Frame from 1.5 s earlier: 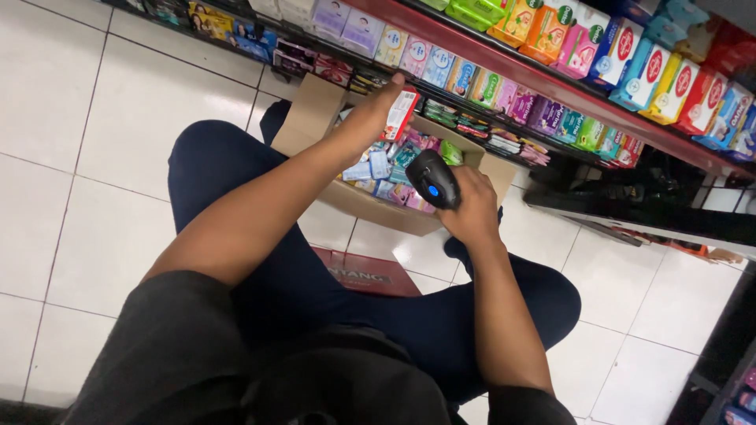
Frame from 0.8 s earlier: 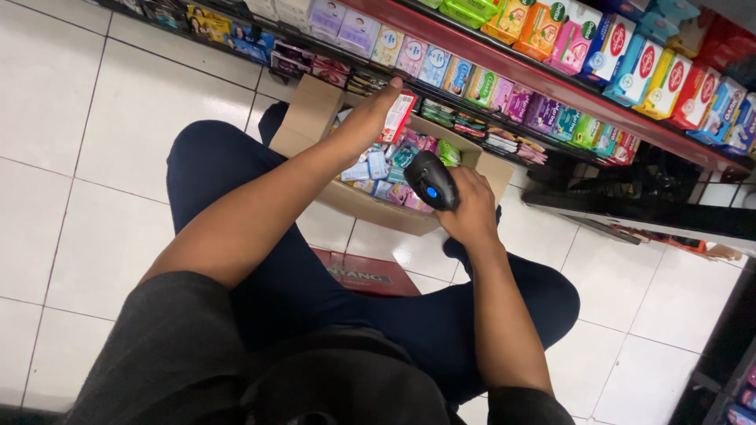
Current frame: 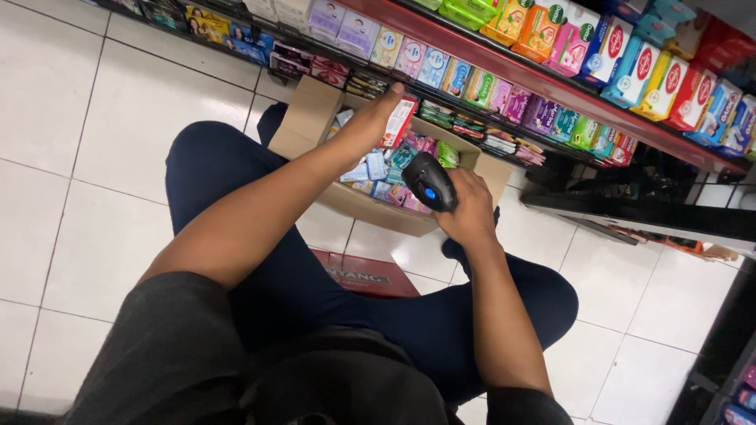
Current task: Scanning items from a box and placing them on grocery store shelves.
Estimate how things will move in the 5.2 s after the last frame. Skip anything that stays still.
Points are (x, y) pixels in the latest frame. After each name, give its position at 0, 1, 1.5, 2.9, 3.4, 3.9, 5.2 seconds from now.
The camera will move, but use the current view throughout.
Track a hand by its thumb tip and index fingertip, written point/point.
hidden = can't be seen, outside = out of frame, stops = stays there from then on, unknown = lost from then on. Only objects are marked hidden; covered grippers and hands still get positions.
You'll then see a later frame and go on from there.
black barcode scanner: (430, 183) (425, 188) (417, 178) (426, 172) (417, 181) (419, 175) (409, 166)
red and white soap box: (398, 123) (444, 145) (468, 142) (572, 180) (556, 171) (613, 166) (626, 164)
left hand: (396, 87)/(411, 107) (434, 156)/(428, 179) (420, 154)/(417, 162) (426, 153)/(419, 156) (414, 163)/(410, 165) (414, 157)/(408, 162) (400, 149)/(398, 156)
right hand: (437, 204)/(442, 173) (434, 208)/(438, 162) (446, 197)/(456, 147) (570, 195)/(578, 173) (553, 185)/(553, 175) (604, 179)/(604, 177) (611, 162)/(616, 160)

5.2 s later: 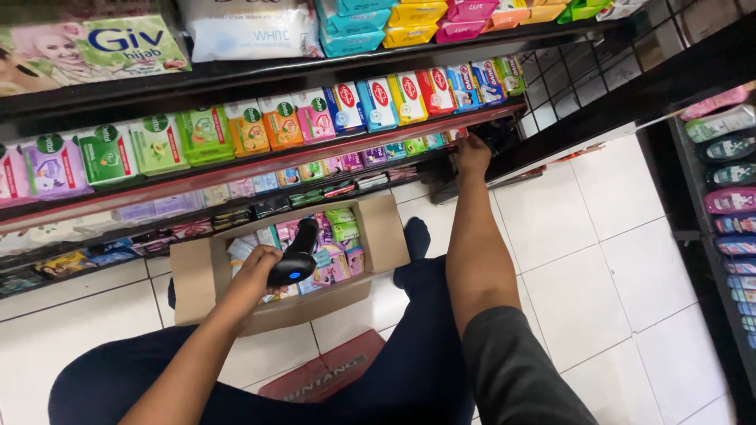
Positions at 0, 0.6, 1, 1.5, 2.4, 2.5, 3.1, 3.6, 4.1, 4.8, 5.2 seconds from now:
black barcode scanner: (295, 260) (293, 258) (310, 247) (326, 272) (319, 283) (319, 283) (303, 241) (300, 243) (300, 252) (346, 214) (322, 217)
light blue and white soap box: hidden hidden hidden hidden hidden hidden (254, 202) (228, 242) (239, 242) (314, 255) (286, 232)
left hand: (276, 253)/(282, 258) (273, 249)/(280, 253) (301, 245)/(299, 240) (292, 286)/(284, 267) (264, 283)/(261, 281) (266, 286)/(263, 282) (251, 214)/(232, 188) (203, 225)/(237, 224) (210, 227)/(245, 226) (307, 263)/(306, 243) (279, 232)/(279, 222)
right hand: (458, 135)/(462, 130) (471, 130)/(479, 130) (371, 207)/(354, 177) (352, 283)/(346, 268) (348, 291)/(339, 274) (348, 289)/(340, 273) (331, 257)/(320, 237) (313, 274)/(306, 242) (306, 273)/(302, 257) (320, 229)/(317, 209) (318, 239)/(320, 219)

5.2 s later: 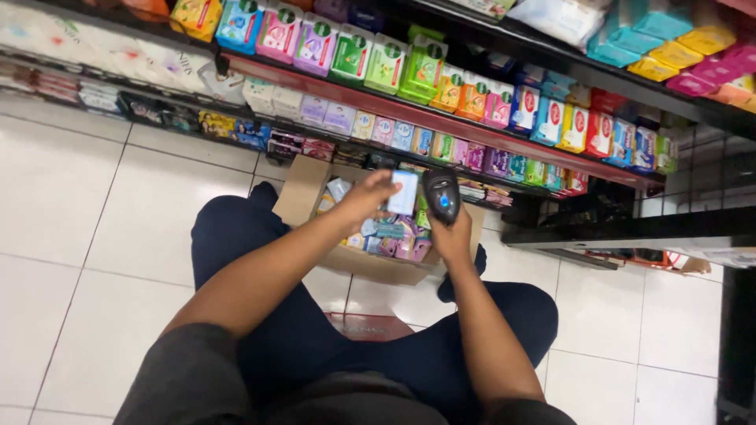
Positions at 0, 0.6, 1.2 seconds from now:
black barcode scanner: (442, 196) (407, 216) (408, 213)
light blue and white soap box: (403, 192) (378, 172) (367, 166)
left hand: (401, 189)/(399, 182) (378, 166)/(377, 158) (378, 158)/(378, 163)
right hand: (428, 211)/(438, 196) (410, 233)/(413, 209) (410, 228)/(418, 203)

